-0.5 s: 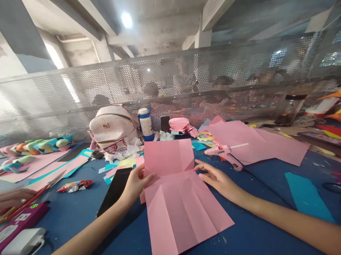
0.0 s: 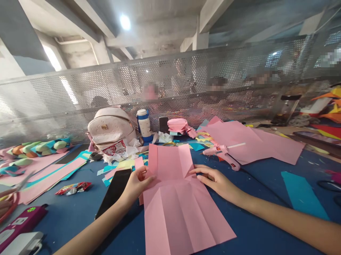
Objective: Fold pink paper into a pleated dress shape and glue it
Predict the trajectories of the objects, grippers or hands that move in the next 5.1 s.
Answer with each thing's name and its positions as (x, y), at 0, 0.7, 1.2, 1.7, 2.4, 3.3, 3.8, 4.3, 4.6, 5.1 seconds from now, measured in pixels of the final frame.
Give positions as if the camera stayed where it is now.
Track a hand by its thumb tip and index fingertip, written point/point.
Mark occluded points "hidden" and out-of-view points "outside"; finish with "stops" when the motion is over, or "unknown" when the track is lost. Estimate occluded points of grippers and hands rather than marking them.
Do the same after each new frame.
creased pink paper sheet: (178, 197) (180, 197) (181, 198) (182, 199) (183, 196) (182, 194) (180, 185) (180, 190) (180, 191) (179, 193)
left hand: (159, 174)/(157, 171) (161, 179)/(157, 181) (161, 183)/(160, 183) (164, 187)/(160, 189) (160, 176)/(160, 184) (164, 183)/(163, 192) (156, 175)/(161, 166) (161, 183)/(162, 168) (161, 183)/(161, 172) (161, 186)/(160, 167)
right hand: (196, 175)/(190, 174) (200, 174)/(190, 169) (200, 175)/(190, 170) (200, 175)/(189, 171) (202, 175)/(190, 167) (199, 177)/(190, 164) (199, 174)/(192, 162) (199, 174)/(191, 163) (198, 176)/(190, 163) (199, 180)/(189, 169)

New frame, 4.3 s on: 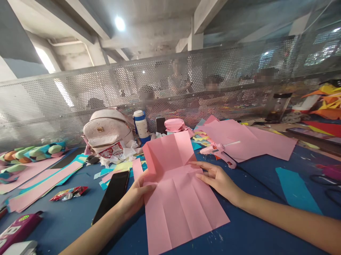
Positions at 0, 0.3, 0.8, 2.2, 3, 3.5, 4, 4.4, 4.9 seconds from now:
creased pink paper sheet: (177, 190) (177, 191) (177, 193) (176, 197) (181, 202) (183, 204) (183, 209) (182, 207) (186, 207)
left hand: (159, 184)/(159, 168) (158, 184)/(159, 173) (159, 187)/(157, 168) (156, 182)/(163, 175) (162, 184)/(161, 183) (159, 177)/(157, 186) (162, 181)/(165, 190) (162, 181)/(168, 185) (167, 189)/(169, 184)
right hand: (196, 173)/(188, 163) (195, 175)/(187, 163) (196, 179)/(186, 169) (194, 181)/(186, 174) (195, 184)/(186, 179) (198, 172)/(195, 176) (169, 182)/(170, 185) stops

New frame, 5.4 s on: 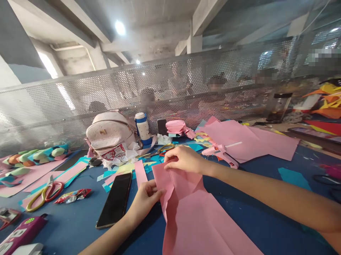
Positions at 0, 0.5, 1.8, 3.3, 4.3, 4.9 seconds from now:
creased pink paper sheet: (189, 209) (188, 210) (185, 206) (189, 212) (186, 216) (184, 216)
left hand: (169, 188)/(168, 190) (166, 183)/(161, 194) (166, 185)/(165, 197) (168, 195)/(166, 202) (160, 190)/(164, 189) (160, 189)/(159, 191)
right hand: (165, 168)/(168, 166) (164, 168)/(166, 167) (169, 182)/(169, 184) (169, 194)/(175, 180) (169, 199)/(168, 200) (168, 198)/(166, 198)

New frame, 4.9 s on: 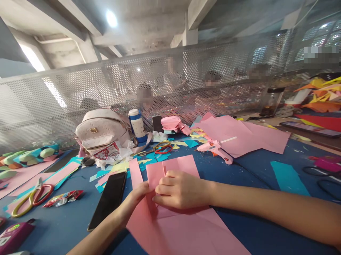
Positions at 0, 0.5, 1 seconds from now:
creased pink paper sheet: (178, 215) (178, 205) (181, 206)
left hand: (153, 188)/(152, 190) (156, 180)/(155, 188) (156, 180)/(157, 186)
right hand: (162, 197)/(160, 197) (162, 185)/(162, 179) (162, 189)/(162, 187)

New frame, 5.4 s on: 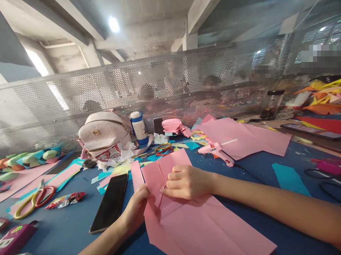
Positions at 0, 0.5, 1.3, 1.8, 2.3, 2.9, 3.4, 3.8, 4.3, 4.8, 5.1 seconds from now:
creased pink paper sheet: (184, 209) (184, 209) (184, 207) (185, 211) (188, 212) (193, 211) (192, 212) (192, 213) (188, 212) (187, 214) (188, 211)
right hand: (169, 191)/(165, 191) (168, 191)/(165, 190) (167, 188)/(164, 187) (164, 196)/(166, 194) (165, 198)/(172, 194) (167, 194)/(167, 193) (165, 193)/(169, 197) (165, 193)/(169, 197) (164, 184)/(170, 196) (162, 194)/(166, 205) (161, 191)/(159, 191)

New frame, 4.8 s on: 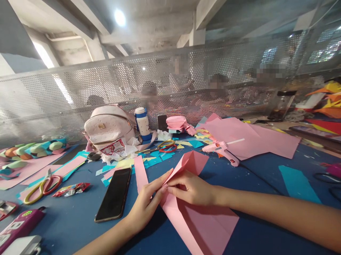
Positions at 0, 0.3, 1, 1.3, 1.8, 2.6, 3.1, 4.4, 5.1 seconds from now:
creased pink paper sheet: (192, 210) (194, 207) (195, 205) (195, 207) (196, 209) (199, 203) (201, 209) stops
left hand: (166, 187)/(172, 171) (167, 187)/(175, 176) (170, 189)/(173, 195) (169, 189)/(171, 198) (170, 190)/(171, 203) (168, 186)/(176, 189) (172, 190)/(180, 194) (168, 187)/(170, 203) (167, 188)/(173, 198)
right hand: (167, 189)/(171, 200) (167, 186)/(164, 186) (169, 187)/(166, 187) (170, 188)/(168, 188) (168, 187)/(170, 188) (166, 174)/(169, 175) (168, 179)/(171, 180) (162, 183)/(165, 182) (163, 179)/(163, 176)

